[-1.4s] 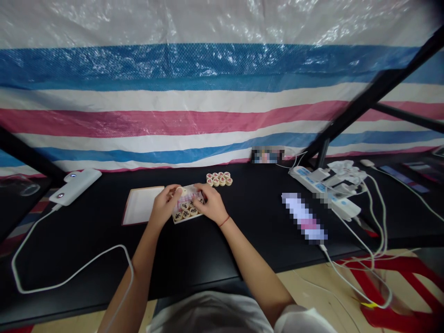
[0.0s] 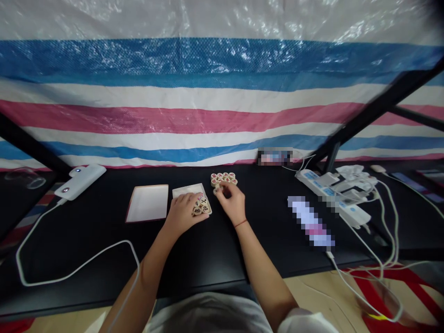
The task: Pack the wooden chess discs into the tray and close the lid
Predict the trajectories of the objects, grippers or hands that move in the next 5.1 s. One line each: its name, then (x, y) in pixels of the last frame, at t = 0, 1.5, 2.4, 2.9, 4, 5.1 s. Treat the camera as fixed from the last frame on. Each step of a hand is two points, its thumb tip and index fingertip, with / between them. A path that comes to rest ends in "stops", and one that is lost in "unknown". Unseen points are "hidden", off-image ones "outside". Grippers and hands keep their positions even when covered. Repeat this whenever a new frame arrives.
wooden chess disc: hidden (203, 200) (226, 188) (224, 193) hidden hidden
wooden chess disc: hidden hidden (184, 190) (200, 200) (223, 188) (224, 190)
left hand: (203, 213)/(200, 194) (187, 200)/(186, 204) (188, 192)/(187, 185) (196, 202)/(199, 198) (199, 213)/(198, 194) (197, 194)/(196, 192)
right hand: (218, 190)/(217, 187) (199, 201)/(200, 196) (225, 189)/(226, 187) (203, 202)/(204, 192) (223, 193)/(224, 190) (198, 203)/(197, 194)

